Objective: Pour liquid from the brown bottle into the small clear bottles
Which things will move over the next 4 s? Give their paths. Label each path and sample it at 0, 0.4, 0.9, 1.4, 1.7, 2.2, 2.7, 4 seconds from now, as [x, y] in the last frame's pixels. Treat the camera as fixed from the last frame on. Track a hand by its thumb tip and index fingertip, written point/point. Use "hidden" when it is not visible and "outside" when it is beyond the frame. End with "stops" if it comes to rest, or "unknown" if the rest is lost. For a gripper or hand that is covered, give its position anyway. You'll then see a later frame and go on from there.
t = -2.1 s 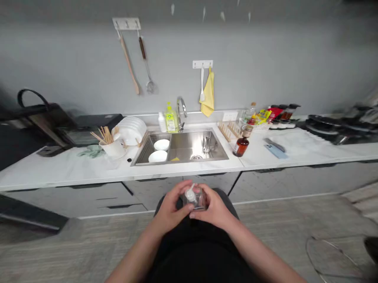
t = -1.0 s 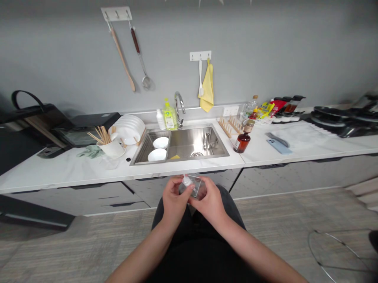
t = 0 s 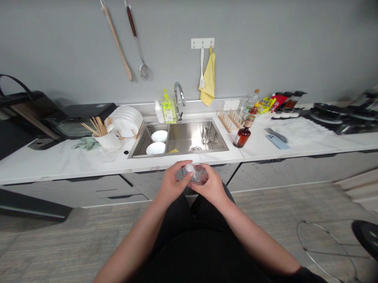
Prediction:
small clear square bottle: [196, 175] [195, 179] [193, 179] [196, 178] [196, 180] [194, 178] [173, 174] [104, 157]
white pump top: [190, 168] [189, 172] [190, 173] [195, 167] [193, 170] [191, 170] [170, 167] hidden
left hand: [194, 173]/[193, 164] [193, 178]/[193, 170] [189, 178]/[190, 162] [194, 174]/[190, 157] [199, 177]/[190, 159] [196, 176]/[188, 158] [170, 180]/[163, 165] [106, 160]/[85, 161]
right hand: [188, 184]/[195, 169] [187, 190]/[194, 173] [186, 191]/[193, 173] [191, 187]/[193, 169] [190, 188]/[193, 171] [187, 189]/[193, 171] [179, 186]/[181, 160] [195, 158]/[196, 155]

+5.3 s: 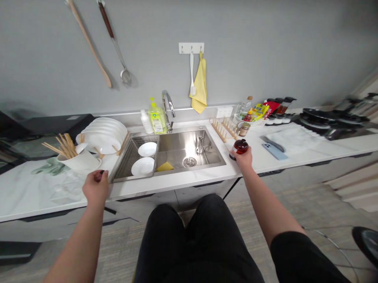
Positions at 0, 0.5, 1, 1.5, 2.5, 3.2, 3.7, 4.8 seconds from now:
brown bottle: [240, 149] [220, 165] [192, 200] [193, 218] [189, 232] [183, 214] [103, 177] [91, 170]
black bottle cap: [99, 175] [164, 165] [189, 195] [191, 217] [186, 232] [181, 209] [93, 170] [80, 165]
left hand: [109, 171]/[104, 172] [167, 167]/[161, 162] [190, 194]/[190, 186] [190, 212]/[192, 196] [185, 232]/[179, 207] [189, 225]/[176, 195] [112, 177]/[92, 170] [141, 169]/[138, 183]
right hand: [230, 151]/[242, 146] [211, 172]/[218, 156] [185, 214]/[188, 189] [186, 232]/[188, 201] [181, 249]/[183, 214] [182, 225]/[181, 197] [198, 197]/[198, 186] [201, 162]/[212, 167]

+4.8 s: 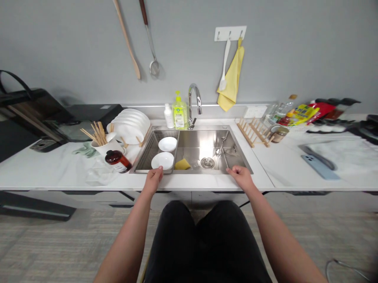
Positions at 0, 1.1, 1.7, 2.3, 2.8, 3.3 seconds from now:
brown bottle: [119, 161] [119, 160] [143, 172] [214, 177] stops
black bottle cap: [110, 155] [110, 154] [134, 166] [213, 171] stops
left hand: [162, 166]/[158, 180] [117, 154]/[110, 149] [152, 171]/[136, 156] [217, 173]/[218, 163] [220, 170]/[217, 164] [217, 169]/[214, 161]
right hand: [225, 168]/[237, 176] [229, 168]/[236, 175] [228, 170]/[233, 176] [207, 187]/[206, 167] stops

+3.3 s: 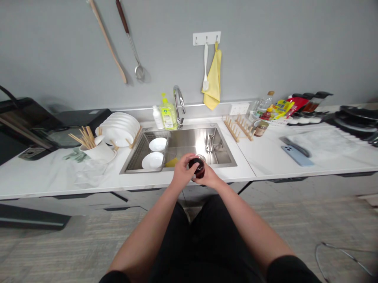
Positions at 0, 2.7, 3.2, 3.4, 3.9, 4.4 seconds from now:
small clear square bottle: [91, 176] [91, 176] [85, 179] [81, 185] [153, 169] [182, 168]
white pump top: hidden hidden [81, 176] [76, 183] [151, 164] [181, 164]
brown bottle: [197, 168] hidden [204, 169] [219, 169] [250, 164] [249, 158]
black bottle cap: [194, 164] [119, 162] stops
left hand: [199, 162]/[197, 156] [112, 167]/[110, 164] [100, 178]/[76, 180] [99, 179]/[73, 184] [161, 174]/[148, 162] [188, 173]/[179, 160]

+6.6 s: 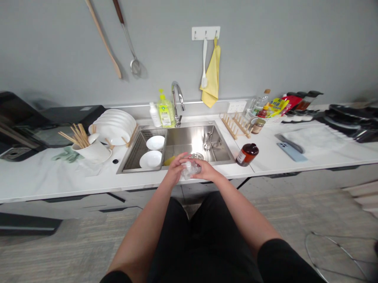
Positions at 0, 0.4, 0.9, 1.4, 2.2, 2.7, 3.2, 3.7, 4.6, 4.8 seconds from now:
white pump top: [187, 165] [188, 164] [188, 163] [188, 164] [187, 163] [176, 155] [179, 155] [168, 159] [104, 167] [106, 167]
left hand: [188, 167]/[187, 155] [189, 167]/[188, 156] [190, 167]/[188, 155] [189, 167]/[186, 152] [191, 166]/[190, 163] [182, 156]/[175, 160] [184, 157]/[180, 159] [170, 160]/[168, 159] [110, 171]/[105, 172] [111, 169]/[104, 171]

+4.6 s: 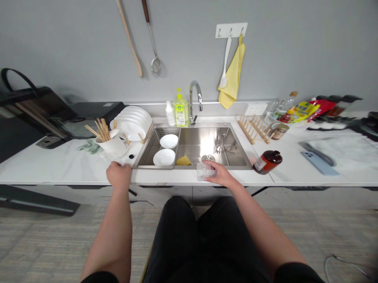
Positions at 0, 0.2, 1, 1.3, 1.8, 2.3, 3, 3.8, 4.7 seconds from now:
small clear square bottle: [206, 171] [205, 171] [211, 173] [244, 196] [299, 197] [303, 201] [228, 159] [206, 149] [208, 149]
brown bottle: [268, 162] [268, 162] [268, 162] [268, 162] [269, 161] [267, 168] [186, 149] [190, 141] [194, 144]
left hand: [127, 165]/[123, 166] [128, 164]/[122, 165] [126, 173]/[122, 175] [192, 177]/[187, 171] [273, 174]/[258, 150] [275, 180]/[265, 161] [192, 154]/[185, 145] [195, 148]/[188, 137] [195, 151]/[193, 139]
right hand: [204, 179]/[203, 163] [204, 180]/[203, 163] [208, 181]/[208, 163] [243, 206]/[242, 182] [297, 201]/[306, 189] [299, 207]/[307, 194] [227, 164]/[231, 152] [204, 153]/[208, 144] [205, 153]/[207, 142]

